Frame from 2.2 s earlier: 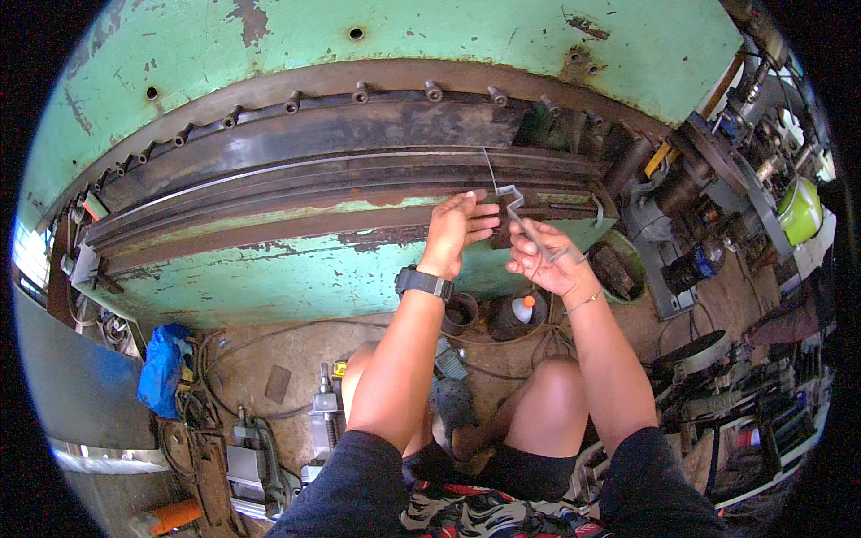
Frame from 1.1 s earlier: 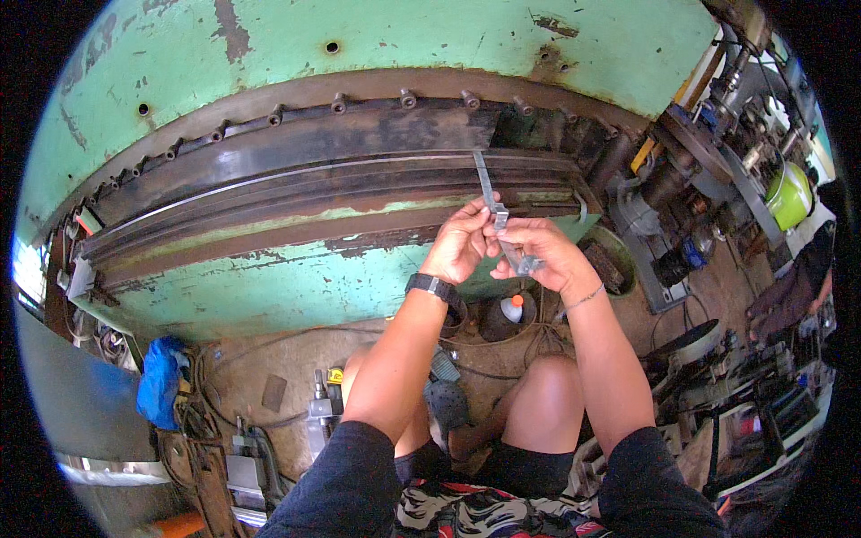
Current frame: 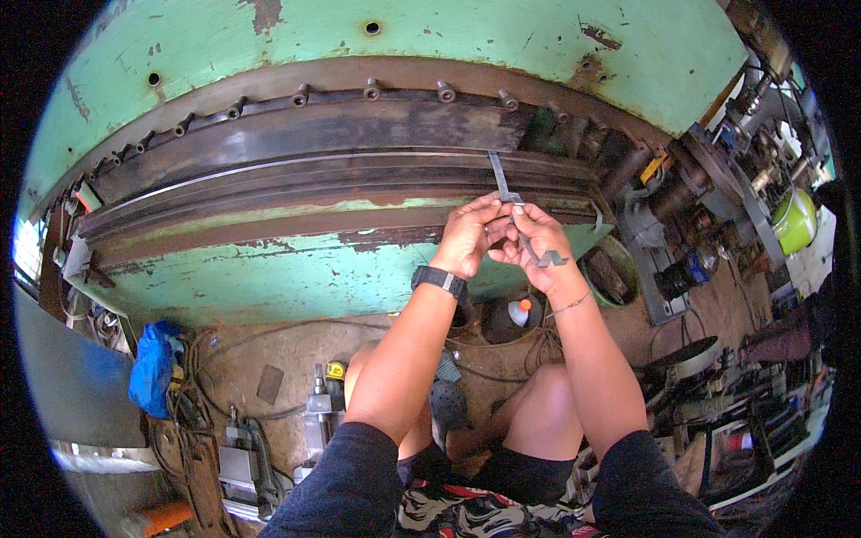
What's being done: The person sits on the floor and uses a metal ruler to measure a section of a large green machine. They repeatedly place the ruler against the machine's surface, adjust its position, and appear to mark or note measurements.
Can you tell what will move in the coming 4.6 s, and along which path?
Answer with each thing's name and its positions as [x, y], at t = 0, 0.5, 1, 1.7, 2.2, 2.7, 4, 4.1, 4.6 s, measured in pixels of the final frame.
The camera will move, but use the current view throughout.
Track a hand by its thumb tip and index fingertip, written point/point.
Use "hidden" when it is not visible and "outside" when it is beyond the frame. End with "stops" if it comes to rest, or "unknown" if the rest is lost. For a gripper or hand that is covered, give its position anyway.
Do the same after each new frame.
left hand: [496, 202]/[506, 197] [496, 193]/[504, 197] [499, 173]/[504, 180] stops

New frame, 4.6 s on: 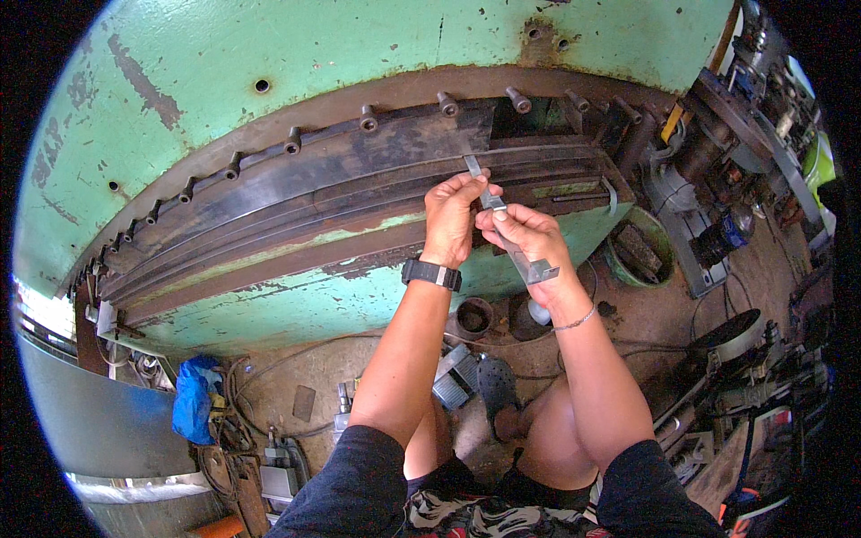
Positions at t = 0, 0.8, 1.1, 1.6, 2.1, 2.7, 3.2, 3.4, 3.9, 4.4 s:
bent grey metal strip: [494, 206] [504, 156] [504, 152] [505, 152] [505, 166] [559, 166] [586, 201] [567, 211] [501, 217] [498, 216]
left hand: [482, 177]/[487, 174] [453, 167]/[482, 181] [450, 171]/[474, 183] [449, 182]/[468, 189] [449, 181]/[462, 184] [476, 186]/[489, 190] [456, 160]/[517, 156] [514, 160]/[532, 154] [507, 220]/[513, 220] [502, 212]/[508, 207]
right hand: [497, 213]/[484, 218] [505, 155]/[489, 155] [509, 150]/[488, 149] [515, 150]/[492, 148] [514, 162]/[501, 166] [584, 162]/[569, 168] [602, 222]/[595, 223] [575, 230]/[564, 229] [499, 252]/[500, 239] [495, 242]/[494, 246]

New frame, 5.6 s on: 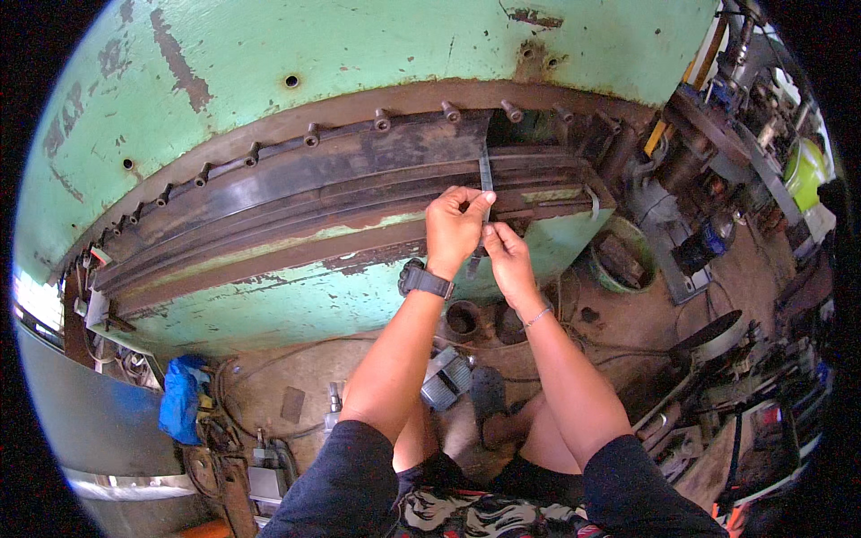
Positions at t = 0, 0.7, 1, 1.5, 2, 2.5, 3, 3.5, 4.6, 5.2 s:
bent grey metal strip: [487, 207] [494, 201] [489, 198] [485, 203] [485, 202] [474, 201] [464, 209] [469, 209] [465, 222] [465, 225]
left hand: [489, 194]/[483, 200] [495, 192]/[487, 201] [491, 188]/[483, 197] [487, 194]/[483, 198] [472, 192]/[473, 194] [474, 177]/[471, 184] [461, 177]/[460, 198] [467, 185]/[469, 206] stops
right hand: [485, 228]/[483, 243] [494, 214]/[483, 231] [493, 210]/[486, 224] [486, 214]/[475, 223] [486, 212]/[475, 231] [474, 203]/[463, 222] [471, 224]/[474, 222] [466, 175]/[475, 191] [458, 182]/[464, 196] [456, 174]/[466, 191]

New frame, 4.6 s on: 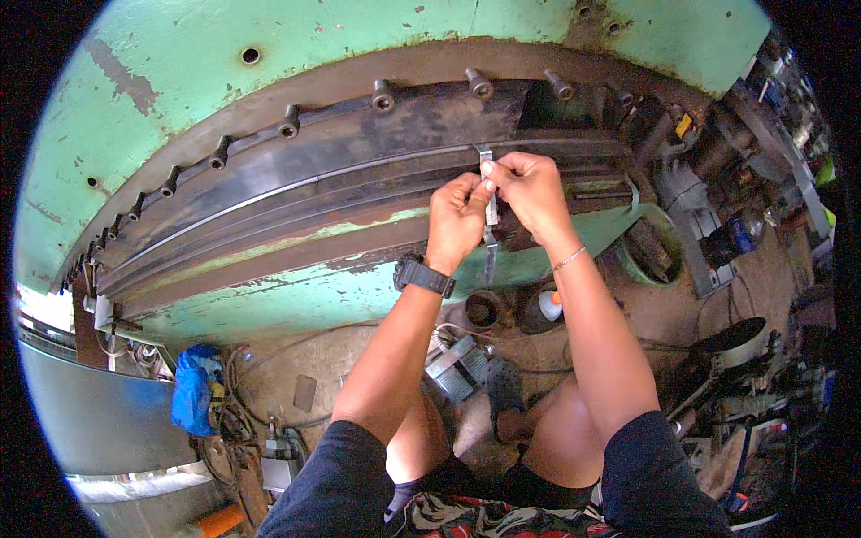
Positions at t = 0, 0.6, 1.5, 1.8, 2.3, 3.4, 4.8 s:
right hand: [484, 165]/[490, 181] [481, 155]/[492, 175] [479, 162]/[492, 182] [480, 160]/[491, 181] stops

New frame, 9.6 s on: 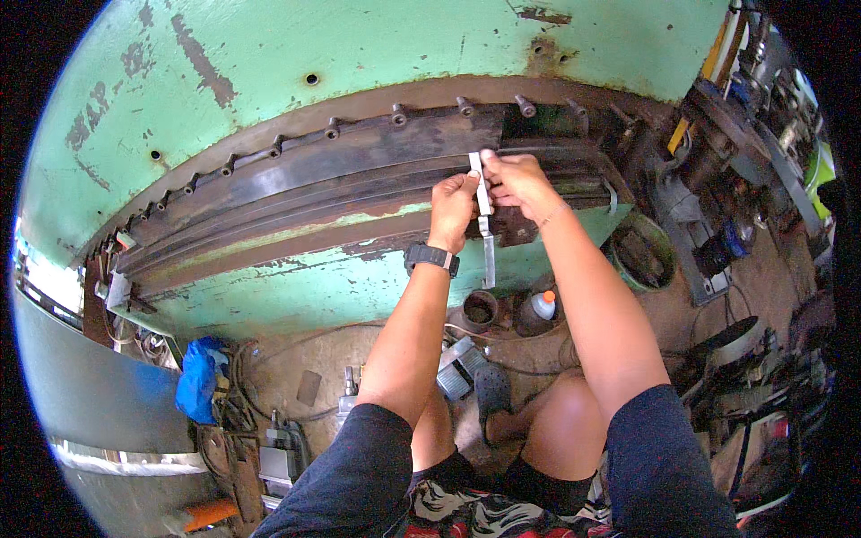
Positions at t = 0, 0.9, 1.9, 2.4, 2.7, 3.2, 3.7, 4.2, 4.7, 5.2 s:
bent grey metal strip: [484, 215] [488, 222] [509, 208] [556, 171] [599, 216] [673, 288] [622, 333] [613, 342] [602, 356] [594, 334]
left hand: [475, 172]/[486, 185] [481, 197]/[482, 198] [505, 194]/[503, 194] [539, 189]/[534, 178] [601, 230]/[599, 196] [648, 277]/[631, 255] [600, 314]/[599, 306] [599, 345]/[605, 311] [583, 376]/[598, 324] [572, 338]/[570, 323]
right hand: [483, 154]/[481, 174] [489, 207]/[482, 216] [510, 202]/[502, 207] [590, 202]/[587, 214] [658, 246]/[642, 251] [703, 336]/[697, 315] [654, 367]/[643, 344] [635, 385]/[631, 352] [605, 391]/[611, 364] [625, 398]/[622, 381]

